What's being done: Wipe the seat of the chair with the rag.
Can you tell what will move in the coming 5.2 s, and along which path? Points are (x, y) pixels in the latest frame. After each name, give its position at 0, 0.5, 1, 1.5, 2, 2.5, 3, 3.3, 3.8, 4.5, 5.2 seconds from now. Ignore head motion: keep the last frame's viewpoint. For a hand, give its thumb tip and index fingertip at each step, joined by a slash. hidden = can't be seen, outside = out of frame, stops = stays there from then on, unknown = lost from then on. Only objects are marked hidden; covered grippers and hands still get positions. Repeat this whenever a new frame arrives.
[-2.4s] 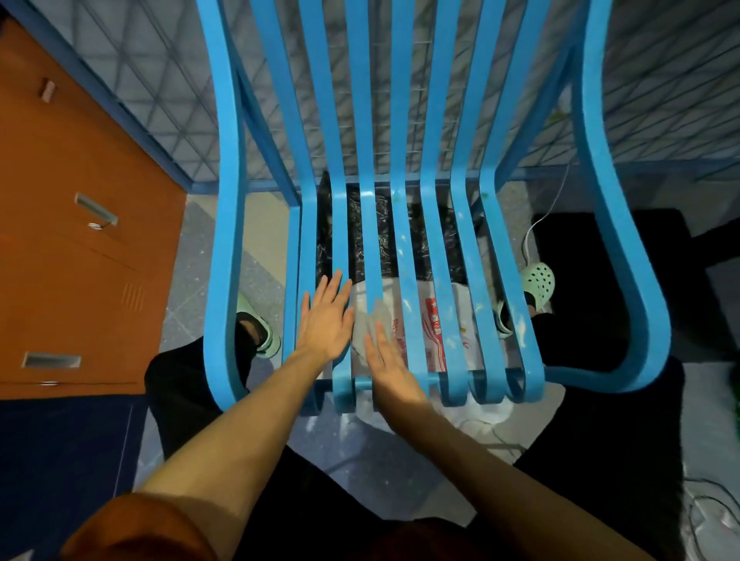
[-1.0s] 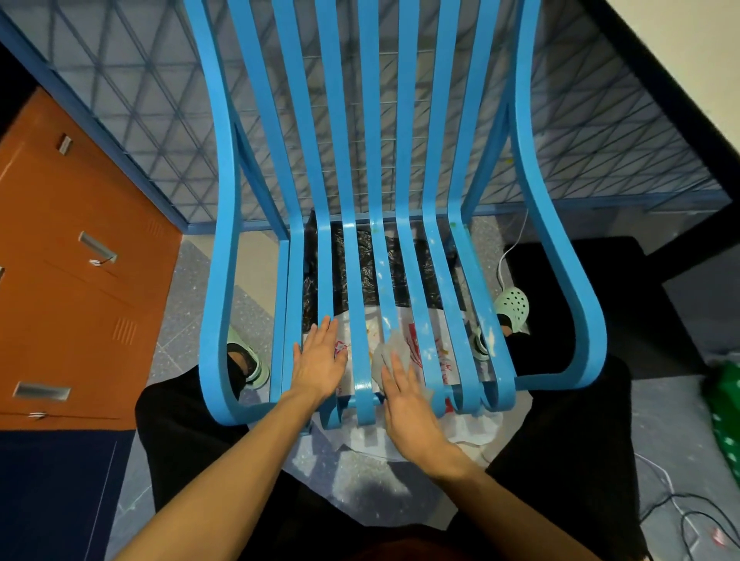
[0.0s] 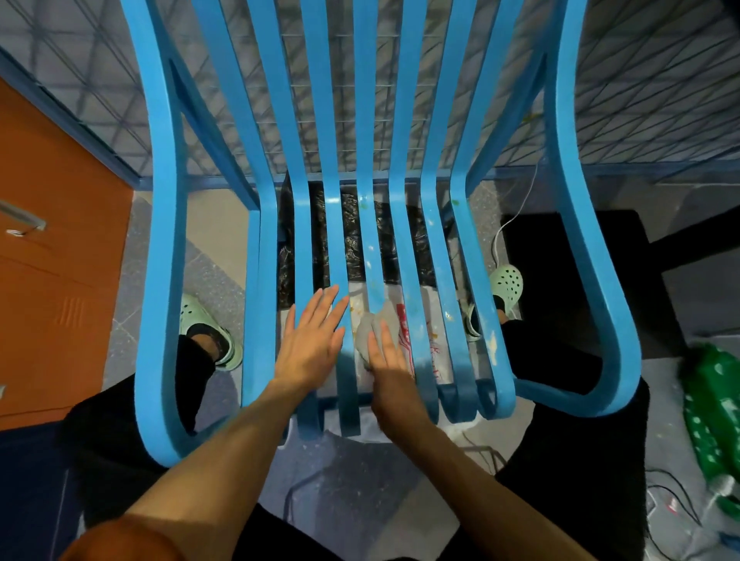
small grey rag: (377, 332) (369, 278) (378, 339) (370, 335) (365, 294) (359, 225) (359, 244) (365, 296) (364, 272) (359, 216) (356, 206)
left hand: (340, 325)/(343, 294) (341, 331)/(342, 302) (338, 330)/(341, 299) (335, 328)/(339, 302) (335, 329)/(341, 304) (338, 327)/(338, 294) (338, 326)/(340, 297) (335, 331)/(342, 304) (340, 283)/(335, 262) (341, 280)/(338, 255) (341, 275)/(339, 253)
right hand: (367, 377)/(370, 329) (365, 316)/(368, 273) (369, 382)/(364, 358) (371, 346)/(369, 357) (366, 295)/(370, 299) (362, 218)/(367, 219) (364, 238)/(369, 240) (364, 308)/(369, 310) (361, 278)/(366, 283) (358, 214)/(362, 198) (361, 191)/(364, 193)

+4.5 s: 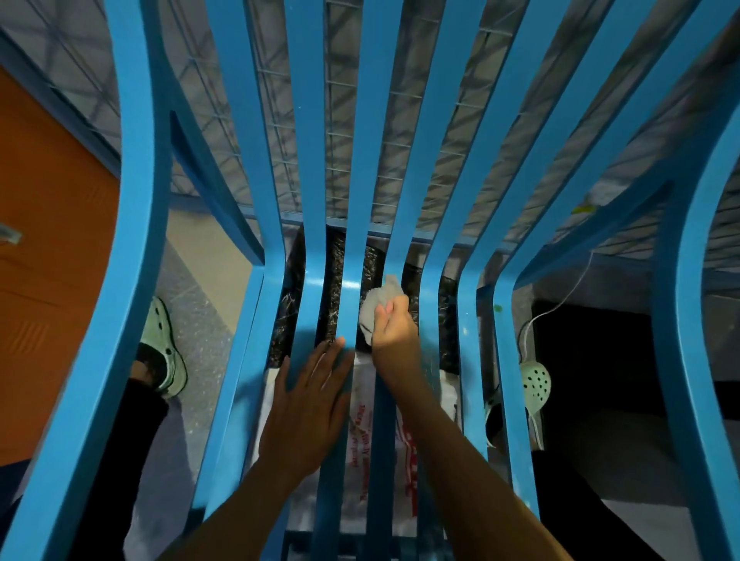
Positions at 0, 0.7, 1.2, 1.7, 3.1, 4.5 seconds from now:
small grey rag: (380, 305) (379, 290) (378, 314) (376, 428) (443, 547) outside
left hand: (344, 390)/(346, 353) (345, 386)/(348, 351) (345, 389)/(349, 353) (347, 403)/(347, 358) (346, 527)/(337, 459) (378, 546)/(383, 482)
right hand: (380, 304)/(388, 283) (389, 275)/(391, 274) (388, 308)/(388, 309) (365, 442)/(378, 433) outside/(449, 520) outside/(445, 551)

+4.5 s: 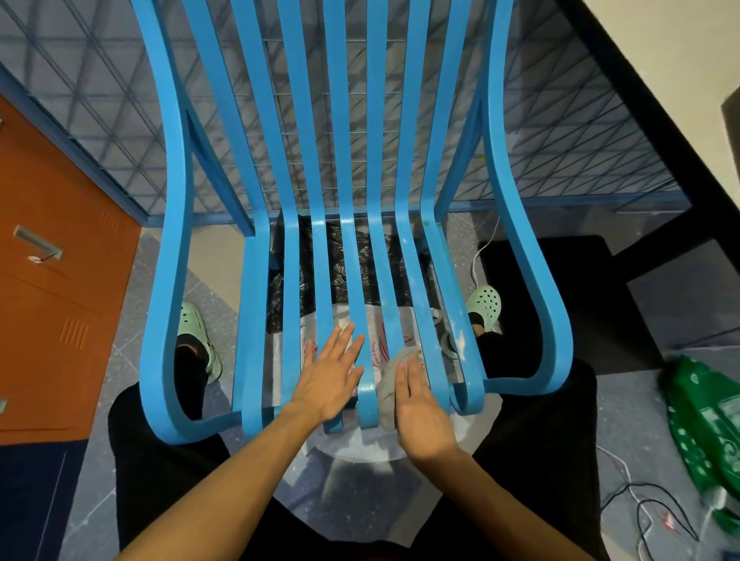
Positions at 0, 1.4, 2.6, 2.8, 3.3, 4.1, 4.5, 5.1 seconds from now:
small grey rag: (399, 377) (389, 324) (373, 235) (374, 240) (385, 300) (373, 237) (371, 236) (372, 228)
left hand: (363, 363)/(360, 329) (365, 352)/(361, 320) (360, 294)/(356, 271) stops
right hand: (410, 403)/(405, 354) (398, 344)/(392, 298) (385, 249)/(377, 214) (383, 252)/(380, 218) (377, 331)/(382, 283) (377, 248)/(367, 220) (378, 241)/(365, 228) (367, 239)/(361, 228)

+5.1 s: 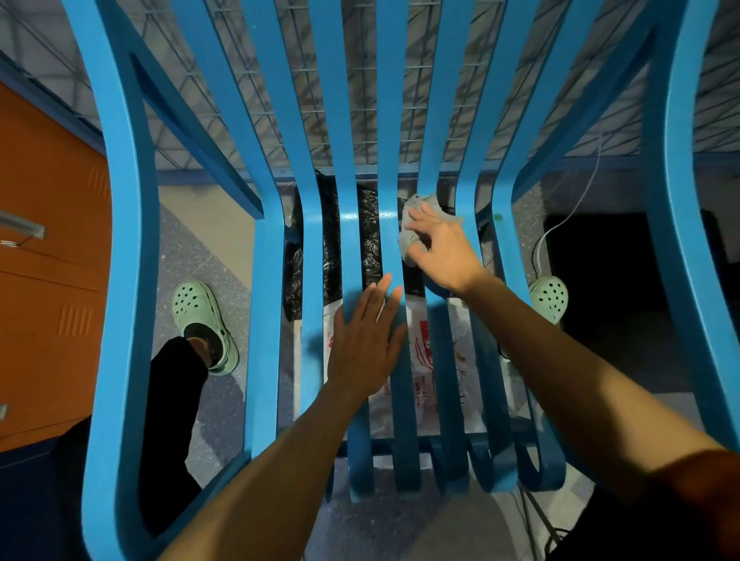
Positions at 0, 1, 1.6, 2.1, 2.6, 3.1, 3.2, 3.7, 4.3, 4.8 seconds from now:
small grey rag: (421, 224) (439, 349) (421, 225) (441, 374) (402, 369) (402, 412) (409, 437) (511, 439) (488, 377) (470, 268)
left hand: (401, 322)/(395, 287) (398, 325)/(394, 290) (399, 321)/(393, 286) (396, 323)/(395, 289) (394, 314)/(397, 289) (399, 333)/(396, 298) (399, 351)/(398, 314) (409, 392)/(406, 348) (440, 360)/(441, 318) (438, 320)/(439, 286)
right hand: (414, 242)/(406, 222) (430, 383)/(426, 337) (429, 247)/(415, 220) (433, 406)/(429, 363) (393, 383)/(378, 362) (393, 427)/(384, 408) (397, 459)/(381, 431) (508, 446)/(497, 416) (490, 398)/(477, 360) (472, 287)/(459, 254)

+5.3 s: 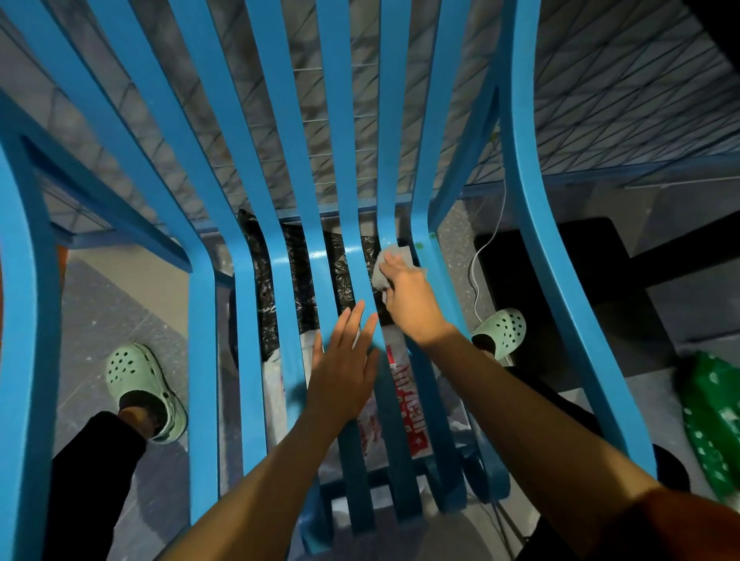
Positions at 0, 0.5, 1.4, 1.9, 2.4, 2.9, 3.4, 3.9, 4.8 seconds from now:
small grey rag: (391, 267) (407, 304) (380, 242) (400, 308) (402, 262) (381, 243) (384, 252) (376, 265) (412, 375)
left hand: (372, 349)/(373, 317) (363, 330)/(356, 301) (366, 324)/(360, 293) (367, 321)/(361, 290) (371, 323)/(365, 288) (369, 322)/(365, 290) (369, 321)/(366, 288) (368, 320)/(364, 287) (383, 353)/(370, 316)
right hand: (395, 284)/(384, 259) (406, 304)/(403, 280) (384, 259)/(372, 240) (407, 328)/(397, 307) (400, 253)/(396, 238) (375, 246)/(375, 230) (395, 247)/(382, 233) (381, 256)/(379, 251) (419, 377)/(411, 365)

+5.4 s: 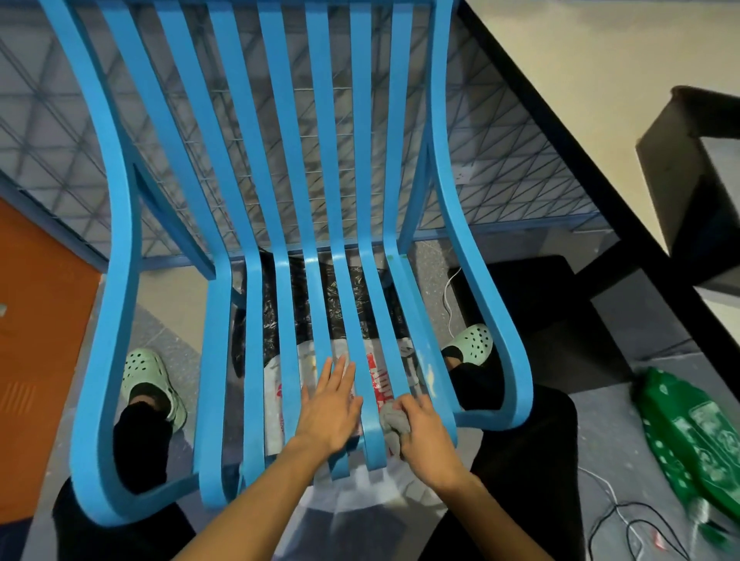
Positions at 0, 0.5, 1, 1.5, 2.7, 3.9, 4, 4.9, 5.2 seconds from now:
small grey rag: (395, 422) (435, 403) (416, 360) (434, 399) (413, 356) (411, 341) (405, 321) (393, 269) (389, 237)
left hand: (361, 390)/(350, 356) (362, 396)/(351, 360) (368, 398)/(353, 361) (367, 394)/(352, 358) (364, 351)/(357, 324) (363, 347)/(355, 319) (363, 341)/(356, 317) (357, 306)/(352, 287) (357, 305)/(352, 289)
right hand: (399, 422)/(390, 408) (441, 404)/(444, 389) (433, 362)/(426, 348) (443, 405)/(437, 382) (424, 357)/(417, 344) (418, 344)/(411, 330) (415, 320)/(407, 308) (401, 263)/(396, 262) (398, 242)/(394, 230)

